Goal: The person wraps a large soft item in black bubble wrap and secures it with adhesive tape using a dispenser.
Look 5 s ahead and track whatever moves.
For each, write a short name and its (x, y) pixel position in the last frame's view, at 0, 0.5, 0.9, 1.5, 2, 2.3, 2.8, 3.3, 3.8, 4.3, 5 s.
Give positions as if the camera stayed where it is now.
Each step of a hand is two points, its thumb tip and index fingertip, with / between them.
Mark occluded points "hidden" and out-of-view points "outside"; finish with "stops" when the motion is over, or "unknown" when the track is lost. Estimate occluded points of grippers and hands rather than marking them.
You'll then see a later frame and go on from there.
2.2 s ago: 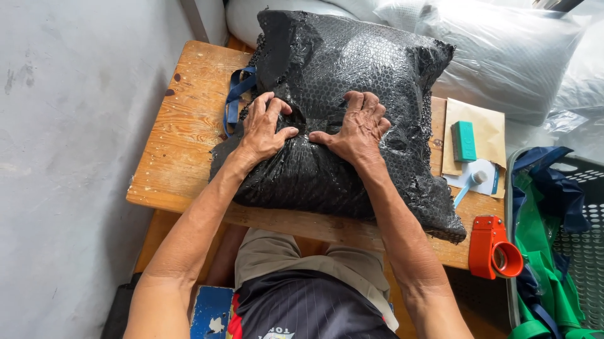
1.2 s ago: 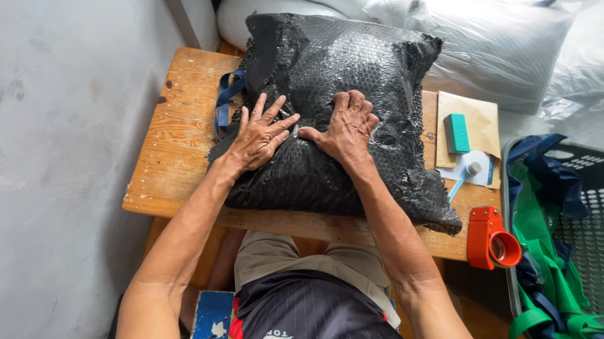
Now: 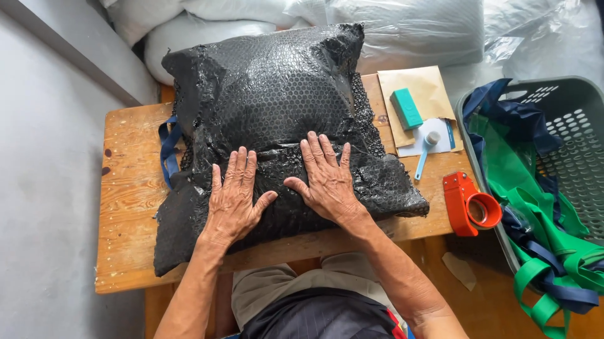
black bubble-wrapped package: (278, 137) (278, 139) (280, 134) (273, 134) (270, 139) (273, 140) (268, 151) (266, 151) (273, 157) (273, 154) (274, 148)
left hand: (277, 195)/(254, 153) (278, 194)/(249, 153) (277, 194)/(250, 153) (283, 182)/(256, 141) (273, 173)/(228, 141) (300, 226)/(265, 194) (197, 200)/(164, 186) (190, 187)/(165, 173) (230, 125)/(224, 99) (253, 125)/(236, 99) (270, 145)/(240, 100)
right hand: (282, 182)/(302, 141) (287, 176)/(310, 134) (338, 139)/(357, 120) (285, 163)/(295, 125) (289, 163)/(299, 125) (308, 185)/(316, 140) (228, 264)/(250, 202) (337, 126)/(359, 87) (333, 184)/(379, 152) (333, 166)/(358, 119) (286, 156)/(299, 109)

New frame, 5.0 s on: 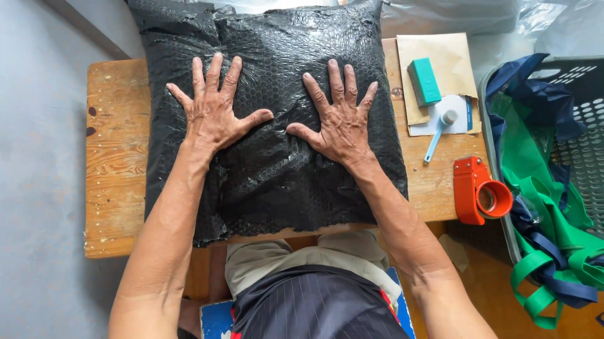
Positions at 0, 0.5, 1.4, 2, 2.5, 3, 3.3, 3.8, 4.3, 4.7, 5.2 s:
left hand: (270, 114)/(237, 58) (291, 173)/(259, 122) (218, 234)/(197, 236) (207, 229)/(190, 231) (214, 229)/(206, 228) (262, 230)/(252, 222) (263, 230)/(251, 224) (255, 227)/(235, 212) (232, 186)/(210, 188) (222, 190)/(218, 188) (227, 190)/(224, 187)
right hand: (287, 128)/(305, 73) (316, 177)/(320, 167) (287, 195)/(287, 181) (237, 214)/(230, 202) (245, 202)/(240, 197) (246, 202)/(244, 190) (238, 196)/(246, 175) (238, 204)/(247, 171) (242, 201)/(248, 174) (242, 200)/(246, 184) (239, 190)/(241, 190)

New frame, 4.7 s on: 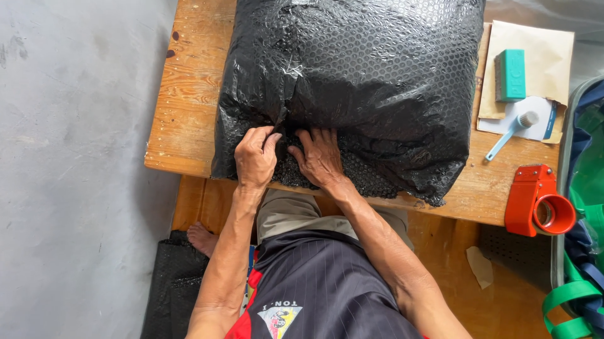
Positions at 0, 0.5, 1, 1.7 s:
right hand: (290, 150)/(298, 136) (289, 142)/(289, 143) (301, 137)/(303, 141) (289, 149)/(296, 142)

